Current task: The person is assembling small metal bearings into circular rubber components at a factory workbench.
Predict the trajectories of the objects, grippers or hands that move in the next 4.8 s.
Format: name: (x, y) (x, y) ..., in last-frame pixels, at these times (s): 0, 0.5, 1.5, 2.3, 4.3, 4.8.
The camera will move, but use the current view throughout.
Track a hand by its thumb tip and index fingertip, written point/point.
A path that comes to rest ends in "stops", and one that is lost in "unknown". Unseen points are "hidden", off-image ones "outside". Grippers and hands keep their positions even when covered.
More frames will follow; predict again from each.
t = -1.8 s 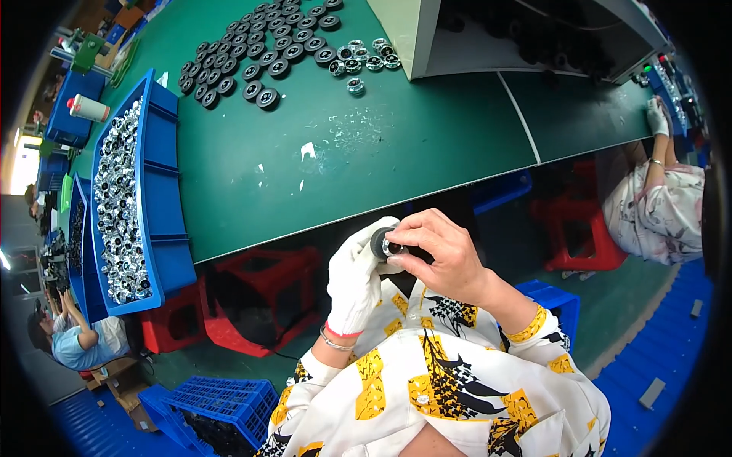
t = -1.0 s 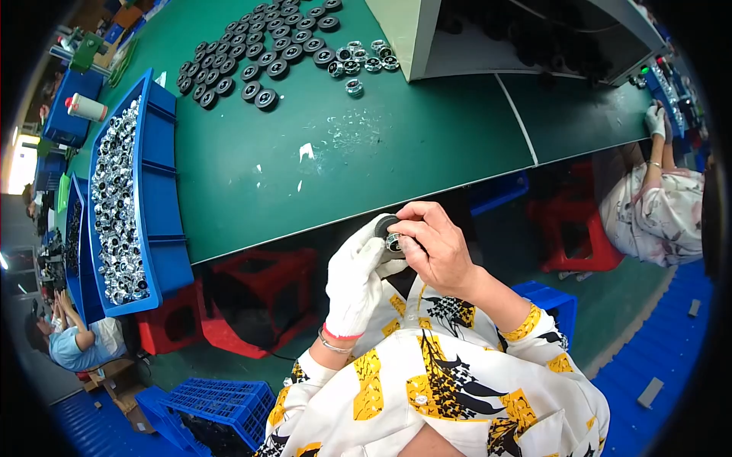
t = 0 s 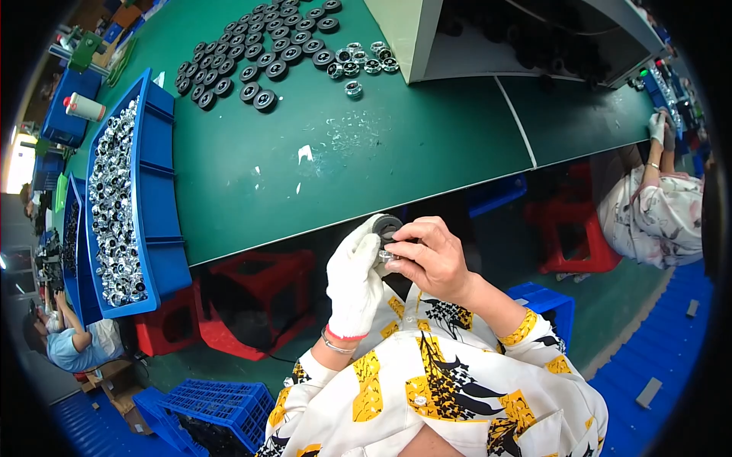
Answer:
black rubber tire: (388, 228) (381, 224) (391, 217) (398, 221) (398, 195) (400, 215)
chrome metal hub: (387, 256) (387, 231) hidden hidden hidden hidden
left hand: (370, 239)/(380, 219) (378, 238)/(376, 214) (383, 226)/(385, 206) (406, 223)/(391, 206) (397, 201)/(392, 180) (403, 222)/(397, 198)
right hand: (393, 261)/(394, 246) (404, 235)/(405, 226) (399, 238)/(406, 224) (407, 231)/(406, 212) (415, 208)/(413, 185) (418, 231)/(405, 198)

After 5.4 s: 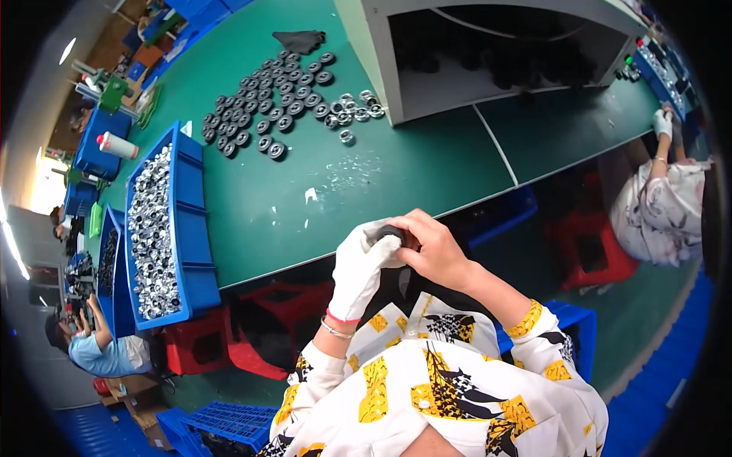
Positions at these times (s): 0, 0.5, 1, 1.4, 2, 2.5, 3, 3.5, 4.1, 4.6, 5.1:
black rubber tire: (390, 235) (393, 245) (392, 241) (393, 240) (401, 254) (407, 242) (403, 256) (406, 249) (408, 257) stops
chrome metal hub: hidden hidden hidden hidden hidden (407, 242) (401, 255) (406, 249) (408, 257) stops
left hand: (393, 241)/(392, 225) (395, 247)/(395, 227) (396, 241)/(394, 222) (394, 241)/(397, 223) (402, 251)/(407, 236) (400, 248)/(400, 228) (408, 258)/(404, 231) (410, 254)/(405, 225) (414, 261)/(404, 226) (416, 258)/(404, 224) (419, 264)/(407, 229)
right hand: (401, 253)/(393, 224) (408, 257)/(402, 230) (408, 253)/(399, 224) (404, 255)/(402, 229) (407, 261)/(405, 237) (415, 261)/(414, 223) (407, 269)/(404, 241) (409, 263)/(410, 235) (410, 268)/(409, 242) (410, 268)/(418, 235) (411, 268)/(414, 241)

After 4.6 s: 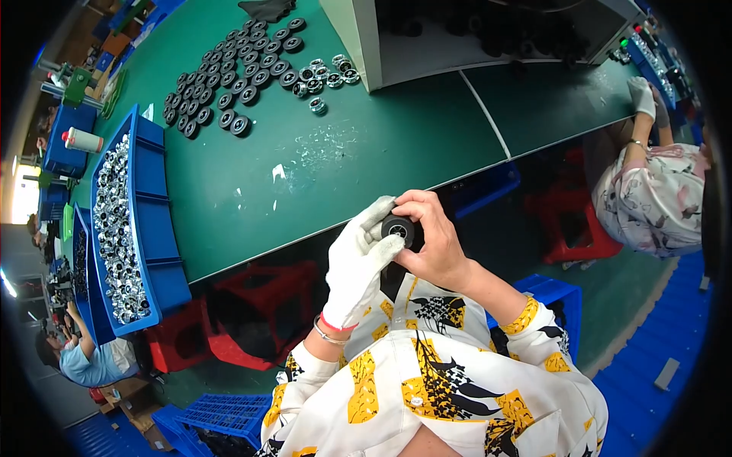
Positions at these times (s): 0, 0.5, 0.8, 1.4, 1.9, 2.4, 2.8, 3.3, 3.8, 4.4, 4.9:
black rubber tire: (398, 231) (395, 236) (401, 228) (416, 209) (418, 194) (329, 180) (225, 159) (212, 154) stops
chrome metal hub: (398, 232) (395, 237) (401, 228) (410, 209) (418, 194) (288, 168) (224, 159) (211, 153) stops
black rubber tire: hidden hidden hidden hidden hidden hidden hidden hidden hidden (413, 89) (384, 193)
left hand: (398, 237)/(382, 198) (401, 243)/(385, 203) (389, 232)/(385, 201) (370, 231)/(375, 211) (362, 238)/(366, 217) (289, 231)/(270, 208) (283, 211)/(254, 192) (283, 214)/(256, 195) (273, 212)/(254, 193) (271, 213)/(255, 195) (253, 220)/(250, 207)
right hand: (391, 247)/(399, 211) (393, 247)/(395, 217) (392, 246)/(397, 210) (436, 205)/(395, 198) (443, 180)/(391, 190) (341, 197)/(337, 160) (237, 171)/(228, 151) (299, 136)/(297, 122) (423, 48)/(425, 34) (415, 110)/(420, 73) (388, 216)/(391, 174)

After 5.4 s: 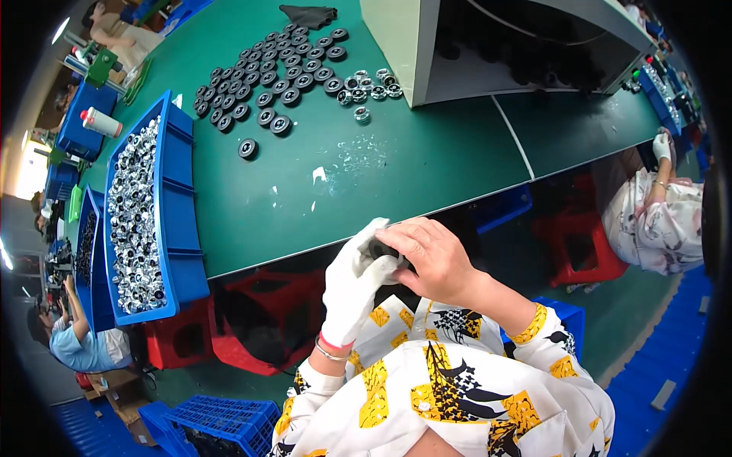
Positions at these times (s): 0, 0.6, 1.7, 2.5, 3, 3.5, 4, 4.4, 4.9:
black rubber tire: (382, 248) (382, 261) (378, 252) (386, 255) (382, 256) (362, 263) (369, 263) stops
left hand: (390, 257)/(377, 223) (357, 257)/(390, 244) (354, 258)/(376, 242) (367, 260)/(378, 244) (366, 261)/(366, 240) (355, 269)/(372, 238) (350, 267)/(376, 237) (349, 267)/(374, 238) (350, 263)/(376, 246)
right hand: (395, 268)/(384, 233) (383, 282)/(380, 232) (387, 272)/(378, 232) (396, 274)/(386, 240) (395, 272)/(385, 239) (382, 279)/(374, 248) (385, 280)/(377, 272) (386, 276)/(383, 272) (384, 274)/(385, 268)

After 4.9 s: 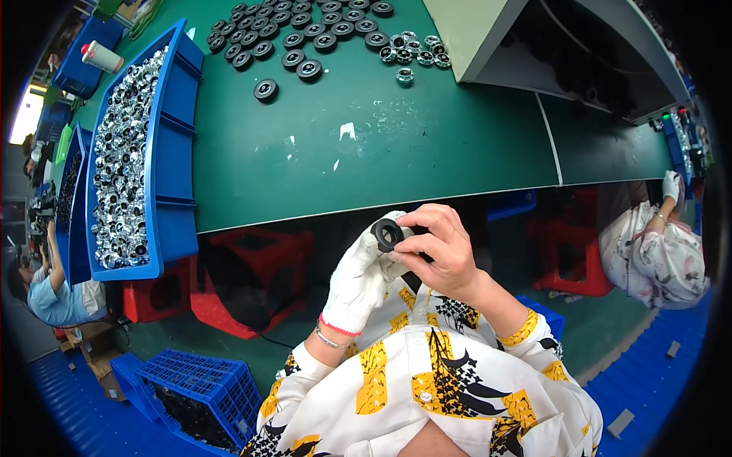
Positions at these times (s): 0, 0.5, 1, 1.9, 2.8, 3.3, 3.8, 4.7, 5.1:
black rubber tire: (387, 234) (347, 231) (341, 227) (413, 225) (412, 239) (398, 226) (415, 217) (417, 221) (422, 233)
chrome metal hub: (405, 77) (405, 77) (405, 80) (421, 230) hidden hidden hidden (421, 224) (424, 233)
left hand: (367, 235)/(394, 219) (332, 239)/(357, 207) (322, 236)/(349, 203) (402, 229)/(417, 207) (423, 248)/(417, 210) (404, 232)/(407, 209) (422, 225)/(418, 197) (420, 227)/(414, 201) (424, 237)/(423, 216)
right hand: (401, 252)/(406, 246) (372, 105)/(371, 100) (411, 85)/(411, 74) (433, 237)/(430, 222) (433, 243)/(426, 229) (417, 240)/(416, 216) (430, 231)/(432, 208) (428, 240)/(424, 203) (422, 248)/(425, 213)

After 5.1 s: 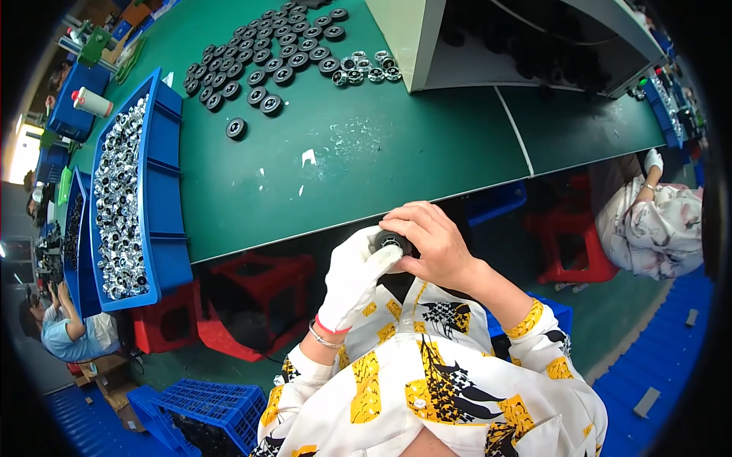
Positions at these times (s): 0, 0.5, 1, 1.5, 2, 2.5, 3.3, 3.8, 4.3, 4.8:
black rubber tire: (391, 243) (392, 241) (395, 239) (398, 239) (402, 242) (402, 240) (394, 229) (390, 191) (361, 174) (262, 133)
chrome metal hub: (391, 243) (392, 239) (395, 239) (398, 239) (402, 242) (402, 240) (394, 229) (386, 191) (361, 174) (262, 132)
left hand: (393, 247)/(393, 227) (398, 244)/(390, 213) (400, 244)/(388, 208) (401, 245)/(389, 204) (407, 248)/(392, 204) (404, 242)/(390, 201) (378, 231)/(368, 201) (341, 221)/(339, 196) (277, 220)/(262, 198) (278, 207)/(245, 183)
right hand: (395, 258)/(389, 224) (395, 255)/(398, 219) (398, 251)/(399, 221) (397, 254)/(402, 225) (397, 254)/(402, 225) (393, 255)/(397, 222) (390, 249)/(392, 210) (399, 203)/(389, 177) (377, 177)/(352, 162) (271, 140)/(264, 131)

